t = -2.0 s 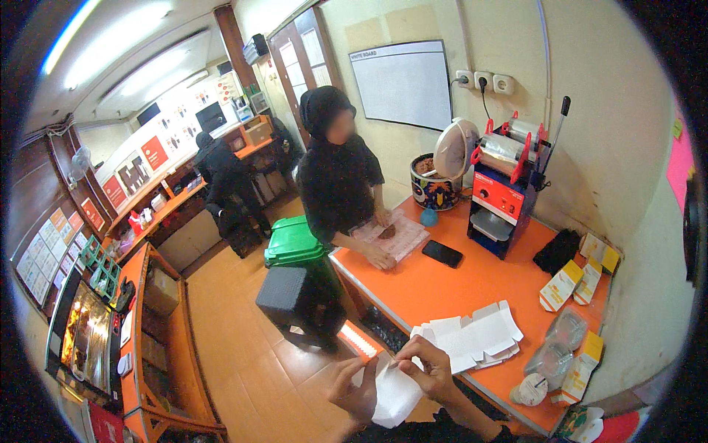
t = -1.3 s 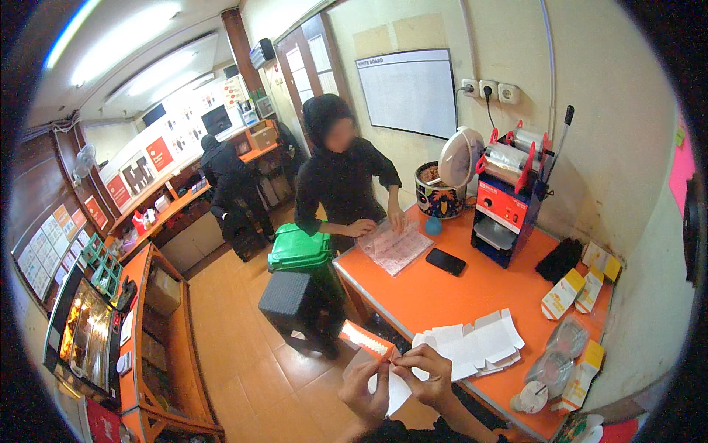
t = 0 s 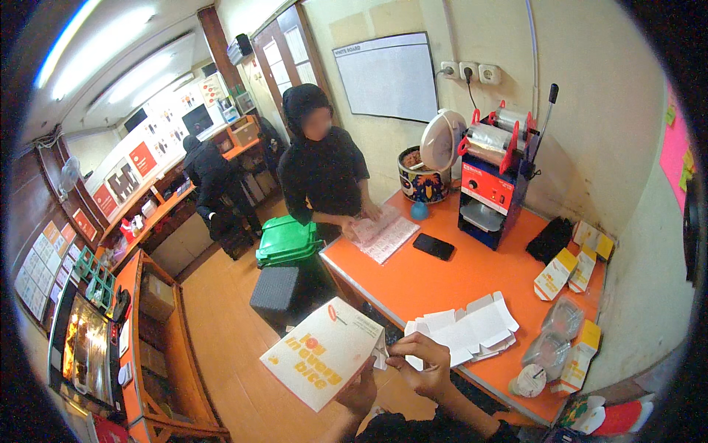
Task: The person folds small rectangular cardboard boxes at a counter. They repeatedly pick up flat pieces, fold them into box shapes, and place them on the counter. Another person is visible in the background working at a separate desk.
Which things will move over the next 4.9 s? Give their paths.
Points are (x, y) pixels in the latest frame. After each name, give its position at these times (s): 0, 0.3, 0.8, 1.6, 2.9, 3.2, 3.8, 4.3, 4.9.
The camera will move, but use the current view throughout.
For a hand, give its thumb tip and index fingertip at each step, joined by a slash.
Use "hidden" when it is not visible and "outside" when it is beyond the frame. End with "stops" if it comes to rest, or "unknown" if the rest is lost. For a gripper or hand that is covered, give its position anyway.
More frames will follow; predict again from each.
printed cardboard food box: (324, 352) (327, 349) (351, 355) (386, 364) (357, 350) (361, 345) (360, 327) (410, 362) (390, 355)
left hand: (369, 360)/(356, 354) (374, 363)/(361, 357) (392, 366)/(379, 356) (395, 347)/(391, 339) (388, 356)/(389, 348) (388, 353)/(390, 344) (372, 346)/(377, 335) (386, 382)/(396, 373) (378, 339)/(378, 325)
right hand: (387, 363)/(391, 354) (388, 360)/(390, 353) (380, 346)/(384, 314) (410, 331)/(416, 323) (394, 355)/(391, 339) (397, 348)/(395, 342) (389, 360)/(387, 344) (423, 324)/(420, 306) (401, 336)/(403, 330)

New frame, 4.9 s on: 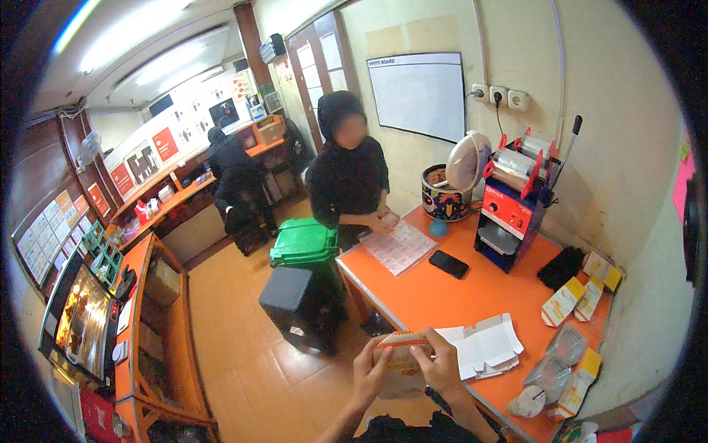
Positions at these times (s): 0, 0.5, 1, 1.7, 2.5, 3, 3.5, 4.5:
printed cardboard food box: (404, 363) (391, 362) (435, 368) (559, 290) (544, 289) stops
printed cardboard food box: (480, 344) (480, 344) (480, 344) (480, 344) (461, 338) (425, 384) (406, 394) (352, 350)
left hand: (390, 348)/(392, 334) (364, 334)/(362, 325) (403, 367)/(408, 362) (396, 373)/(397, 350) (402, 370)/(407, 360) (402, 368)/(406, 356) (392, 365)/(385, 358) (398, 363)/(396, 359)
right hand: (413, 347)/(415, 341) (407, 365)/(408, 363) (445, 354)/(441, 345) (503, 315)/(520, 301) (493, 335)/(495, 331) (421, 356)/(425, 340) (410, 374)/(396, 363) (407, 362)/(413, 360)

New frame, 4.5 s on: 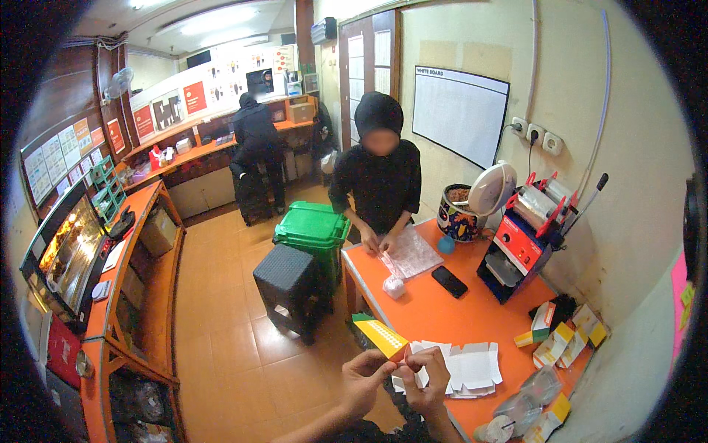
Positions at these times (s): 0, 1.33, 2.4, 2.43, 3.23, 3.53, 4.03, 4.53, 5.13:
printed cardboard food box: (382, 339) (364, 334) (348, 350) (345, 347) (339, 341) (349, 363) (341, 345) (364, 350) (385, 365)
left hand: (393, 364)/(391, 359) (391, 369)/(386, 360) (372, 357)/(366, 348) (367, 355)/(362, 347) (388, 366)/(385, 361) (382, 365)/(381, 354) (386, 368)/(388, 361) (384, 367)/(384, 356) (386, 358)/(385, 350)
right hand: (404, 364)/(410, 364) (413, 352)/(419, 348) (377, 385)/(378, 358) (381, 382)/(384, 357) (400, 372)/(398, 355) (398, 369)/(395, 352) (398, 367)/(399, 364) (397, 374)/(393, 363) (400, 365)/(405, 357)

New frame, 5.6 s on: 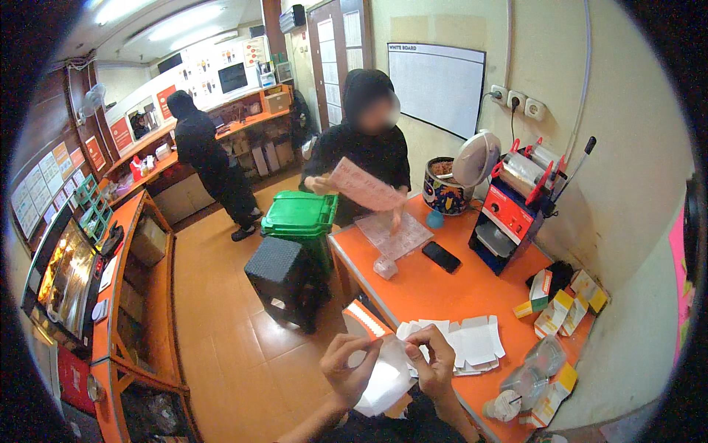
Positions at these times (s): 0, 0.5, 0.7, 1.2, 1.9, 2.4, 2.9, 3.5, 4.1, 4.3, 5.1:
printed cardboard food box: (378, 357) (383, 349) (384, 348) (368, 326) (347, 342) (346, 345) (356, 351) (379, 331) (373, 344) (375, 347) (395, 323)
left hand: (377, 346)/(372, 342) (388, 350)/(385, 343) (390, 353)/(387, 344) (347, 328)/(339, 323) (364, 347)/(370, 332) (377, 354)/(377, 338) (392, 364)/(392, 347) (394, 344)/(395, 331) (391, 351)/(391, 338) (392, 349)/(392, 336) (387, 344)/(387, 330)
right hand: (404, 346)/(408, 343) (395, 352)/(401, 344) (393, 351)/(399, 343) (402, 343)/(404, 326) (409, 354)/(413, 348) (407, 357)/(406, 347) (391, 351)/(398, 328) (422, 335)/(424, 332) (407, 345)/(416, 330) (409, 344)/(420, 329) (404, 354)/(404, 342)

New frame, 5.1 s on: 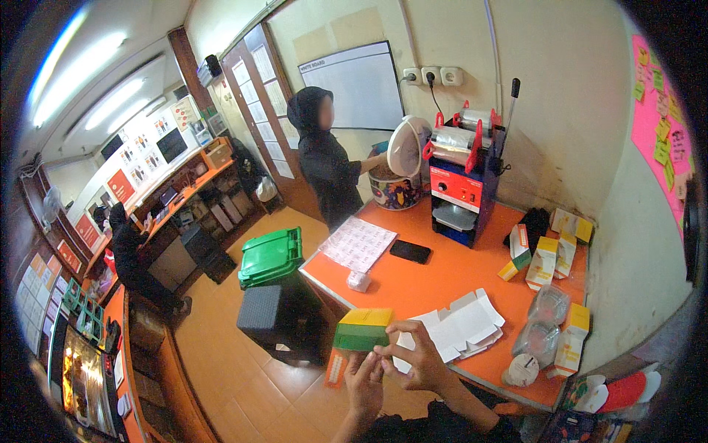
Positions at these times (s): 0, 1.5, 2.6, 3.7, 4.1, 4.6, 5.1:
printed cardboard food box: (360, 338) (367, 366) (542, 253) (544, 281) stops
printed cardboard food box: (451, 326) (451, 326) (451, 326) (445, 330) (431, 328) (418, 374) (395, 358)
left hand: (371, 357)/(366, 343) (338, 348)/(336, 335) (383, 380)/(381, 354) (383, 365)/(389, 359) (382, 353)/(387, 342) (374, 366)/(374, 356) (369, 362)/(357, 355)
right hand: (386, 361)/(380, 351) (379, 364)/(377, 351) (447, 313)/(457, 287) (418, 350)/(424, 343) (419, 353)/(416, 347) (397, 353)/(394, 338) (398, 342)/(391, 332)

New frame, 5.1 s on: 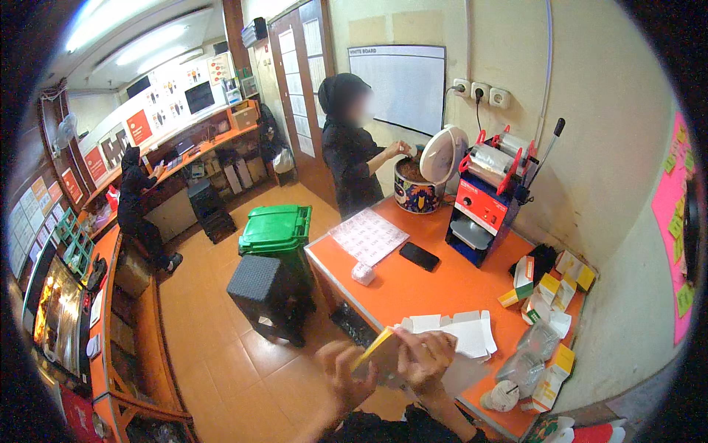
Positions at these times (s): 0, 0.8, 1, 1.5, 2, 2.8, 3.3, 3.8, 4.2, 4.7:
printed cardboard food box: (398, 360) (354, 346) (357, 342) (346, 351) (335, 360) (353, 340) (350, 342) (306, 345) (317, 326) (318, 365)
left hand: (367, 358)/(358, 349) (378, 362)/(374, 361) (375, 360)/(371, 358) (396, 376)/(382, 340) (357, 361)/(346, 349) (370, 358)/(366, 345) (363, 353)/(360, 342) (339, 350)/(327, 337) (383, 370)/(376, 362) (357, 363)/(355, 353)
right hand: (401, 344)/(397, 333) (385, 349)/(389, 349) (381, 353)/(384, 352) (388, 361)/(391, 330) (384, 361)/(381, 344) (378, 357)/(384, 352) (366, 369)/(371, 352) (366, 369)/(368, 353) (392, 350)/(391, 348) (379, 371)/(368, 359)

